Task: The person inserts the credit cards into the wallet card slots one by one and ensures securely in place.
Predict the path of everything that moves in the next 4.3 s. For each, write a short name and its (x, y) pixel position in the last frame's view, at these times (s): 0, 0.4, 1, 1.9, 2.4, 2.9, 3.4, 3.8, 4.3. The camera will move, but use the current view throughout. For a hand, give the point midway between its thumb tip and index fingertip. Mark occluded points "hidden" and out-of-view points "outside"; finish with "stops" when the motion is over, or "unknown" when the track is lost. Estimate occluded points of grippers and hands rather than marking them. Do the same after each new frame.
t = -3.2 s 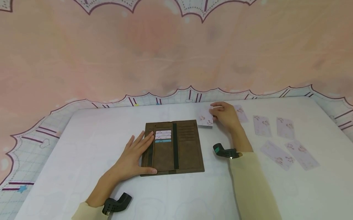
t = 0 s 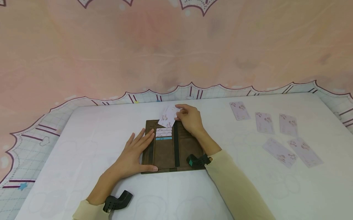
pale lilac floral card: (168, 116) (167, 118) (166, 119) (164, 121) (164, 122) (164, 122) (164, 123) stops
right hand: (173, 109) (172, 110) (168, 111) (164, 114) (164, 115) (164, 116) (164, 117) (165, 118) (165, 120)

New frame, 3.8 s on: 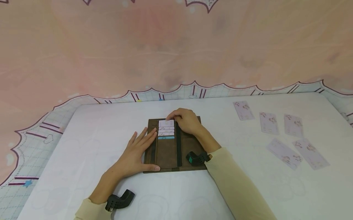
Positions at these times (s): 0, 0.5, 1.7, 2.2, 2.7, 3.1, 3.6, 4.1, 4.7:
right hand: (168, 117) (168, 119) (168, 121) (168, 121) (168, 121) (168, 121) (172, 115) (213, 100) (236, 102)

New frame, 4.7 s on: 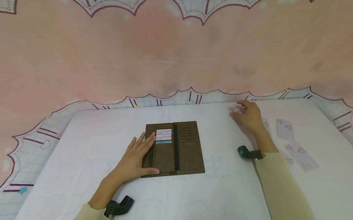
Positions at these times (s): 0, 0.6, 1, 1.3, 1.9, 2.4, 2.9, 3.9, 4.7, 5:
pale lilac floral card: (237, 114) (236, 113) (236, 113) (237, 114) (231, 114) (224, 115) (214, 116) (191, 127) (188, 129) (187, 130)
right hand: (230, 107) (232, 109) (232, 108) (235, 106) (231, 106) (223, 106) (213, 109) (190, 119) (186, 121) (185, 122)

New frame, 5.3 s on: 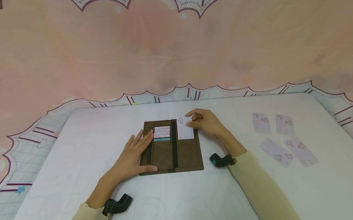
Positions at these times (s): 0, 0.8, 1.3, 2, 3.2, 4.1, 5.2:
pale lilac floral card: (185, 128) (186, 130) (186, 132) (186, 134) (186, 137) stops
right hand: (183, 121) (184, 124) (184, 126) (184, 130) (184, 134) (187, 138) (238, 112)

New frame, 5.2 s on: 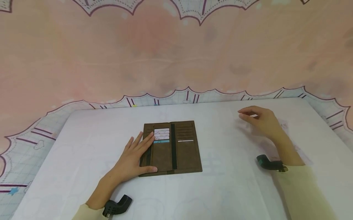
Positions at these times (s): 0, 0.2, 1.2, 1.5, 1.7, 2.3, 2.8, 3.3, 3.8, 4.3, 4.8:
pale lilac floral card: (272, 151) (272, 151) (272, 151) (272, 151) (269, 150) (269, 150) (268, 151) (270, 151) (258, 145) (241, 134) (221, 129)
right hand: (235, 114) (249, 114) (262, 146) (260, 148) (259, 148) (259, 149) (261, 143) (263, 138) (255, 132) (238, 123) (220, 120)

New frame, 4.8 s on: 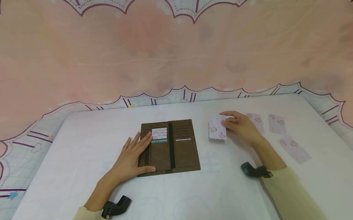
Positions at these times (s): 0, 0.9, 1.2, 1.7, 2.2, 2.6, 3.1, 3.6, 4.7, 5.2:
pale lilac floral card: (217, 127) (195, 122) (189, 122) (186, 123) (184, 125) (183, 126) (182, 126) (182, 128) (182, 131) (182, 132)
right hand: (217, 118) (194, 114) (188, 114) (186, 115) (185, 117) (182, 118) (182, 119) (181, 123) (181, 128) (181, 129)

